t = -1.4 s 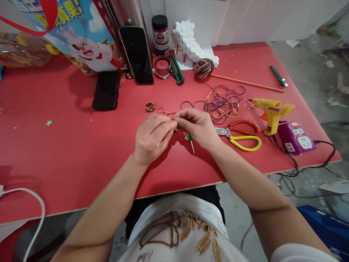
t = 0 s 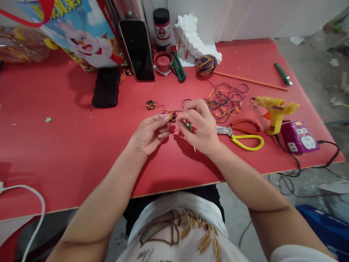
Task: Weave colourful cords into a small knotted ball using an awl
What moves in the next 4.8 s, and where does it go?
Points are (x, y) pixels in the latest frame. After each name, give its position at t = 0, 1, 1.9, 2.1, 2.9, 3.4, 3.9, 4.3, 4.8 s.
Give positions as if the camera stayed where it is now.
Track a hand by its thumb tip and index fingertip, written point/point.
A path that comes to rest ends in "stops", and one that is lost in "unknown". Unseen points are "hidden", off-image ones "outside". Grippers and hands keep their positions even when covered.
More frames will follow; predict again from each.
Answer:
left hand: (174, 119)/(170, 121) (175, 121)/(174, 123) (174, 119)/(172, 121) (173, 119)/(172, 121) (177, 116)/(172, 118) (173, 115)/(168, 117) (167, 115)/(165, 119) (171, 114)/(165, 116) (176, 118)/(169, 116)
right hand: (180, 119)/(177, 122) (177, 117)/(179, 119) (173, 122)/(175, 123) (177, 119)/(177, 124) (181, 111)/(184, 116) (184, 108)/(187, 113) (185, 107)/(189, 114) (193, 97)/(194, 93) (173, 117)/(173, 116)

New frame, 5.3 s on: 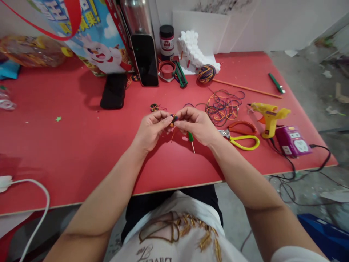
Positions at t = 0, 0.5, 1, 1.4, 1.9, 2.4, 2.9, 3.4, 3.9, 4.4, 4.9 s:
left hand: (176, 117)/(171, 120) (176, 116)/(171, 123) (177, 117)/(173, 122) (177, 121)/(173, 119) (177, 122)/(173, 118) (176, 119)/(174, 116) (178, 121)/(176, 114) (177, 120)/(172, 119) (176, 120)/(172, 115) (177, 119)/(172, 117) (174, 116)/(169, 115)
right hand: (173, 122)/(176, 118) (175, 120)/(177, 118) (173, 124)/(180, 119) (174, 125)/(181, 121) (173, 126)/(180, 121) (180, 118)/(182, 120) (176, 123)/(180, 120) (178, 120)/(179, 118) (176, 122)/(181, 120) (176, 123)/(180, 120) (172, 126)/(178, 122)

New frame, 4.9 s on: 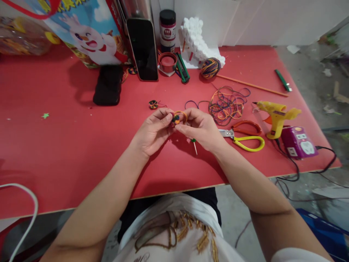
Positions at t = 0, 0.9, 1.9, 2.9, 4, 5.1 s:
small multicoloured cord knot: (177, 119) (177, 126) (177, 116) (182, 114) (182, 109) (171, 108)
left hand: (177, 116)/(171, 114) (180, 119)/(179, 120) (174, 110)/(178, 111) (169, 108)/(166, 111) (183, 105)/(179, 113) (170, 105)/(170, 112)
right hand: (174, 127)/(180, 122) (179, 127)/(183, 123) (180, 118)/(184, 117) (185, 114)/(188, 113) (175, 116)/(175, 100) (180, 109)/(177, 116)

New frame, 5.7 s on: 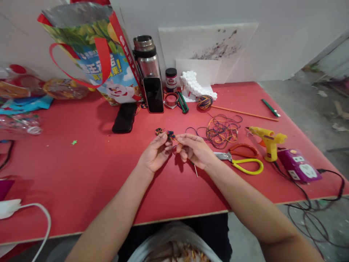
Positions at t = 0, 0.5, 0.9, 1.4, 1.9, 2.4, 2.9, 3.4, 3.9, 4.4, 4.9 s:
small multicoloured cord knot: (170, 136) (172, 137) (173, 140) (176, 142) (181, 150) (175, 144) (174, 145) (172, 138) (176, 140) (180, 141) (180, 141)
green-handled awl: (195, 169) (195, 169) (195, 169) (195, 169) (195, 169) (195, 169) (187, 158) (191, 147) (182, 143) (189, 143) (190, 143)
left hand: (170, 134)/(166, 135) (171, 135)/(171, 134) (174, 139)/(175, 132) (181, 145)/(181, 139) (186, 152)/(184, 150) (177, 142)/(172, 142) (176, 140)/(173, 142) (172, 135)/(165, 139) (175, 136)/(171, 138) (166, 133)/(158, 129) (184, 147)/(180, 145)
right hand: (178, 140)/(177, 139) (178, 139)/(178, 139) (182, 141)/(179, 140) (185, 138)/(180, 138) (182, 141)/(174, 141) (192, 155)/(195, 154) (199, 156)/(196, 154) (198, 135)/(208, 139) (182, 136)/(180, 137) (183, 141)/(186, 143) (181, 140)/(185, 144)

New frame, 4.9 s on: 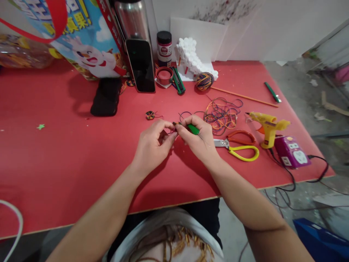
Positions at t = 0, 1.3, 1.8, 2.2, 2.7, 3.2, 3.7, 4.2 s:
green-handled awl: (193, 129) (190, 130) (196, 131) (199, 130) (196, 131) (199, 133) (190, 132) (176, 138)
left hand: (180, 133)/(176, 131) (171, 129)/(176, 129) (168, 125)/(169, 118) (165, 125)/(168, 127) (164, 126)/(166, 130) (169, 121)/(166, 124) (174, 128)/(168, 120) (171, 127)/(168, 121)
right hand: (176, 125)/(181, 131) (173, 127)/(173, 126) (179, 123)/(178, 125) (181, 122)/(181, 124) (183, 123)/(182, 128) (182, 123)/(182, 127) (179, 124)/(178, 127) (173, 131)/(171, 135)

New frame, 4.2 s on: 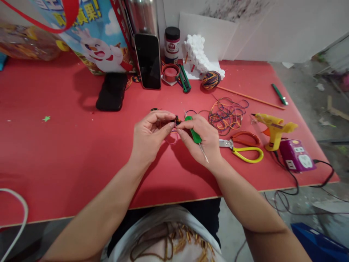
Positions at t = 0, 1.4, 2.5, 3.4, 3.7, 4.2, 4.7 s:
green-handled awl: (194, 133) (198, 123) (216, 111) (199, 127) stops
right hand: (180, 129)/(177, 133) (185, 123)/(185, 120) (211, 113)/(207, 110) (183, 121)/(185, 129) (179, 124)/(182, 131) (180, 125)/(182, 123) (182, 125)/(184, 125)

